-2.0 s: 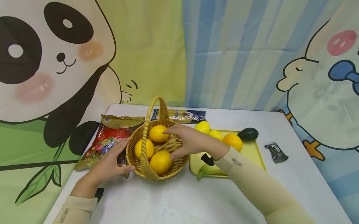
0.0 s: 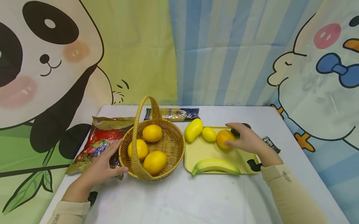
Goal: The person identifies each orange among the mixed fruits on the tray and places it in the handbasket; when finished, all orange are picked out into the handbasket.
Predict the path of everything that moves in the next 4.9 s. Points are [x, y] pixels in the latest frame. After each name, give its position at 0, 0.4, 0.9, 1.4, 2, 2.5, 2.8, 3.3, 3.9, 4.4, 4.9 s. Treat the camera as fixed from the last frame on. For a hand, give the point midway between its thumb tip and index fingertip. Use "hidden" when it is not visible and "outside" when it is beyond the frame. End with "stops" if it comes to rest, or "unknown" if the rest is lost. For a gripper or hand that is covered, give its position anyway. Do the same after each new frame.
round orange: [225, 139] [225, 139] [226, 140] [226, 140] [226, 143] [225, 142] [224, 140] [219, 137] [209, 130] [198, 125] [181, 125]
right hand: [224, 134] [225, 138] [225, 138] [224, 139] [225, 142] [225, 140] [223, 139] [218, 135] [208, 129] [196, 125] [179, 124]

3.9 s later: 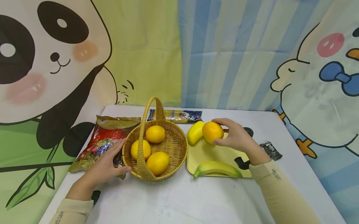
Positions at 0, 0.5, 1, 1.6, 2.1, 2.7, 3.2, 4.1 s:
round orange: [213, 133] [202, 127] [185, 126] [173, 132] [170, 140] [168, 144] [168, 145] [172, 147]
right hand: [211, 131] [200, 127] [183, 126] [170, 132] [166, 139] [164, 144] [164, 146] [177, 122]

